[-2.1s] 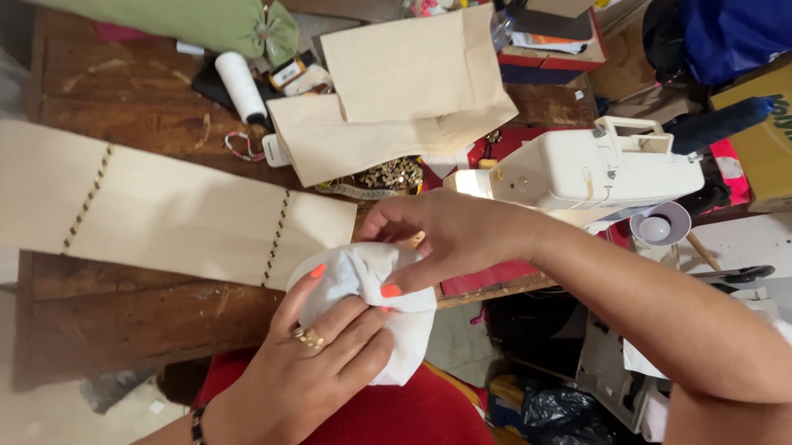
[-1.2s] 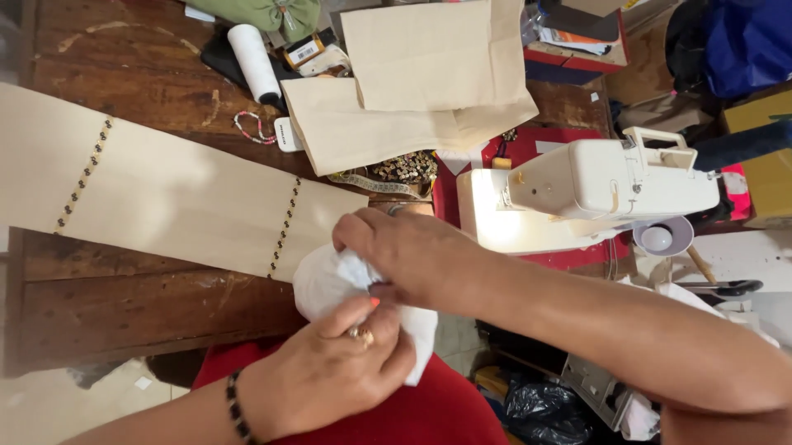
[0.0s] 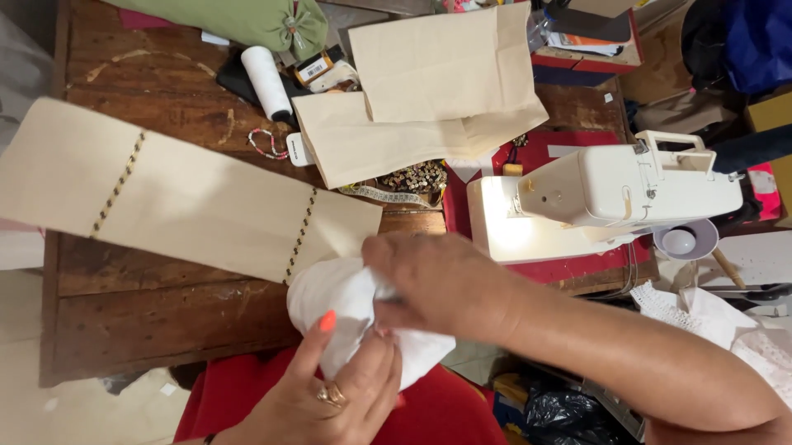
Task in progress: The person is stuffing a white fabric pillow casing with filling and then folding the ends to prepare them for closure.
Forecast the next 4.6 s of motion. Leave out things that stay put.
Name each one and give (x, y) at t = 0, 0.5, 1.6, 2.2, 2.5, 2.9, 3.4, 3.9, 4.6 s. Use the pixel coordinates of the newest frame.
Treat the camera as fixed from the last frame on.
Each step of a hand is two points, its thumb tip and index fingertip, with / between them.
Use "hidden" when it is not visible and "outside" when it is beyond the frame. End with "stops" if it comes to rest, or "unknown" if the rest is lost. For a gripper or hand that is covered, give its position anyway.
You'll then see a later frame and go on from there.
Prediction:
white stuffed pillow casing: (359, 315) (348, 298) (373, 294) (301, 289) (302, 293) (302, 289) (297, 290) (320, 289) (322, 277)
left hand: (415, 393)/(380, 344) (383, 340)/(386, 331) (390, 341)/(390, 233) (375, 338)/(400, 255) (391, 307)/(402, 260) (391, 322)/(400, 256) (374, 322)/(391, 262) (400, 334)/(417, 261) (398, 311)/(419, 275)
right hand: (379, 312)/(386, 264) (378, 313)/(378, 256) (406, 328)/(381, 301) (398, 320)/(404, 290) (384, 326)/(386, 301) (391, 312)/(388, 284) (385, 337)/(387, 297) (411, 321)/(404, 308) (390, 319)/(374, 277)

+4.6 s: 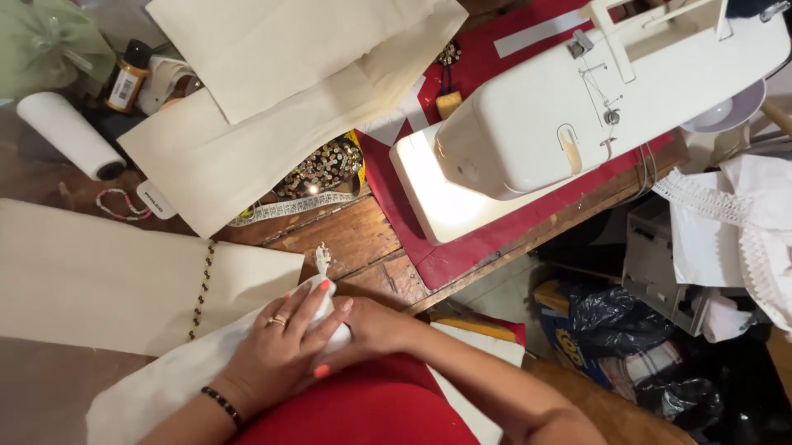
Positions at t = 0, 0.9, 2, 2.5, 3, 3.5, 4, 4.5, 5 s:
white stuffed pillow casing: (217, 365) (214, 370) (210, 370) (177, 367) (165, 351) (155, 333) (155, 327) (152, 329) (140, 323)
left hand: (332, 357)/(346, 303) (355, 356)/(330, 283) (338, 360)/(302, 269) (325, 364)/(303, 279) (312, 352)/(299, 264) (281, 328)/(283, 266) (281, 334)/(282, 256) (291, 321)/(282, 249) (293, 321)/(266, 243)
right hand: (322, 372)/(298, 320) (339, 369)/(323, 308) (325, 358)/(332, 330) (335, 362)/(321, 337) (315, 359)/(304, 336) (313, 320)/(291, 302) (333, 301)/(307, 289) (294, 286)/(273, 283) (275, 353)/(266, 305)

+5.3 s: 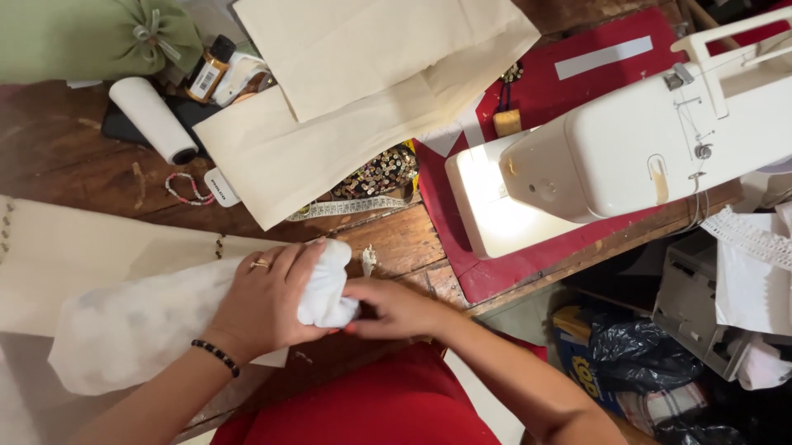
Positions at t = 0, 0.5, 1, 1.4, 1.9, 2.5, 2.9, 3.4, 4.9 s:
white stuffed pillow casing: (200, 315) (187, 326) (179, 322) (273, 433) (286, 396) (250, 373) (246, 362) (243, 368) (223, 357)
left hand: (332, 326)/(319, 246) (296, 337)/(304, 258) (290, 331)/(298, 248) outside/(326, 294) (325, 406)/(341, 294) (371, 375)/(349, 287) (359, 366)/(344, 282) (353, 334)/(350, 282) (359, 368)/(343, 274)
right hand: (344, 341)/(334, 311) (322, 304)/(321, 308) (317, 293)/(313, 295) (362, 441)/(326, 424) (380, 379)/(376, 384) (371, 356)/(377, 314) (358, 374)/(355, 315) (382, 361)/(372, 321) (347, 373)/(347, 320)

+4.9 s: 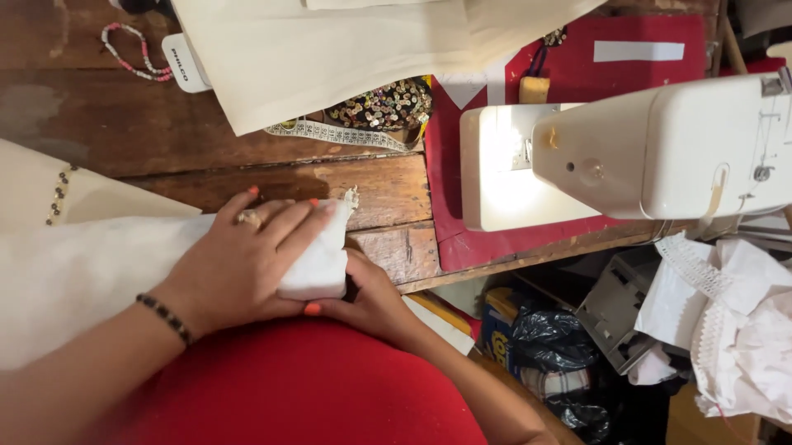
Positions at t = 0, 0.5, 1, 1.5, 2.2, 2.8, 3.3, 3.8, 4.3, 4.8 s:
white stuffed pillow casing: (161, 274) (150, 279) (187, 437) (147, 437) outside (97, 351) (167, 274) (162, 268) (164, 267) (161, 257)
left hand: (324, 314)/(326, 209) (294, 302)/(317, 228) outside/(326, 306) (216, 441)/(299, 346) outside/(301, 348) (308, 394)/(328, 250) (308, 296)/(331, 211) (307, 297)/(337, 205) (293, 288)/(302, 208) (298, 297)/(309, 198)
right hand: (307, 316)/(316, 260) (311, 294)/(306, 272) outside/(263, 401) outside/(295, 443) (287, 440)/(258, 415) (309, 414)/(284, 375) (321, 281)/(337, 233) (313, 273)/(308, 236) (324, 270)/(313, 234) (319, 258)/(324, 212)

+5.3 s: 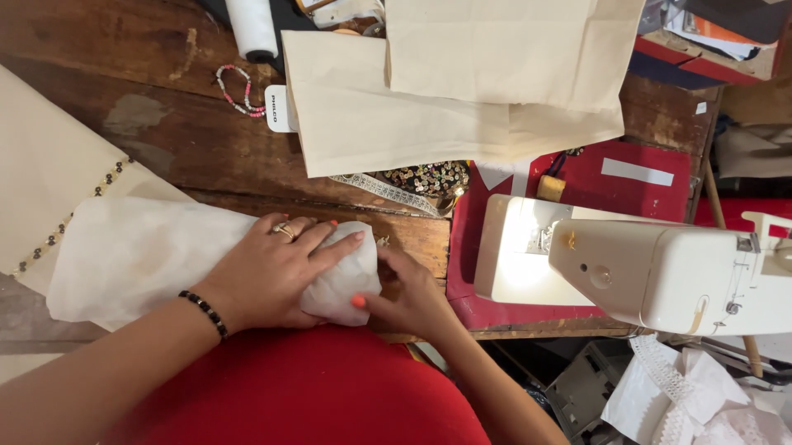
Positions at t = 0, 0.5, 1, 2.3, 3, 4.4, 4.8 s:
white stuffed pillow casing: (210, 262) (208, 269) (205, 252) (217, 320) (204, 301) (191, 307) (186, 302)
left hand: (318, 324)/(356, 239) (330, 323)/(368, 238) (325, 323)/(351, 234) (304, 326)/(334, 259) (318, 354)/(339, 258) (303, 353)/(331, 270) (303, 346)/(327, 267)
right hand: (352, 298)/(364, 253) (347, 309)/(342, 278) (333, 332)/(334, 279) (341, 333)/(354, 325) (344, 269)/(361, 251) (314, 327)/(325, 285) (331, 336)/(349, 289)

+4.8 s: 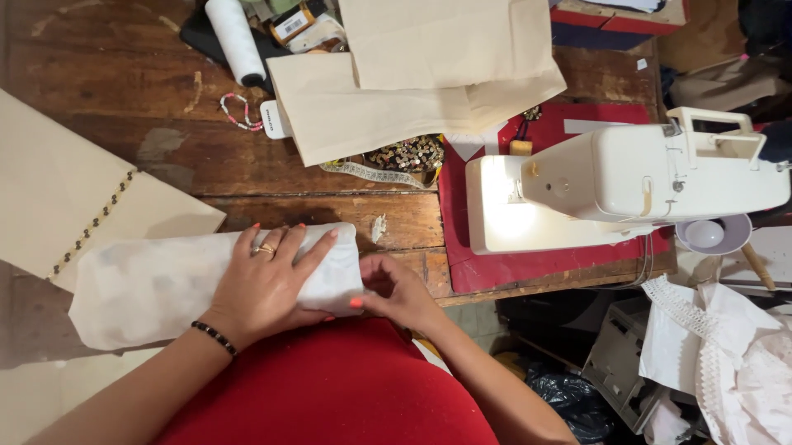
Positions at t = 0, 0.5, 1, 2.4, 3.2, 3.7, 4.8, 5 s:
white stuffed pillow casing: (217, 284) (216, 282) (213, 286) (244, 286) (246, 287) (262, 280) (350, 338) (363, 328)
left hand: (323, 318)/(331, 239) (323, 318)/(333, 236) (322, 318)/(335, 236) (134, 300)/(112, 337) (157, 314)/(158, 286) (176, 293)/(148, 272) (356, 402)/(331, 371) (345, 416)/(356, 244)
right hand: (346, 301)/(355, 261) (336, 318)/(333, 272) (336, 304)/(330, 300) (336, 298)/(349, 258) (346, 311)/(350, 276) (336, 297)/(352, 269) (390, 422)/(361, 341) (392, 379)/(367, 356)

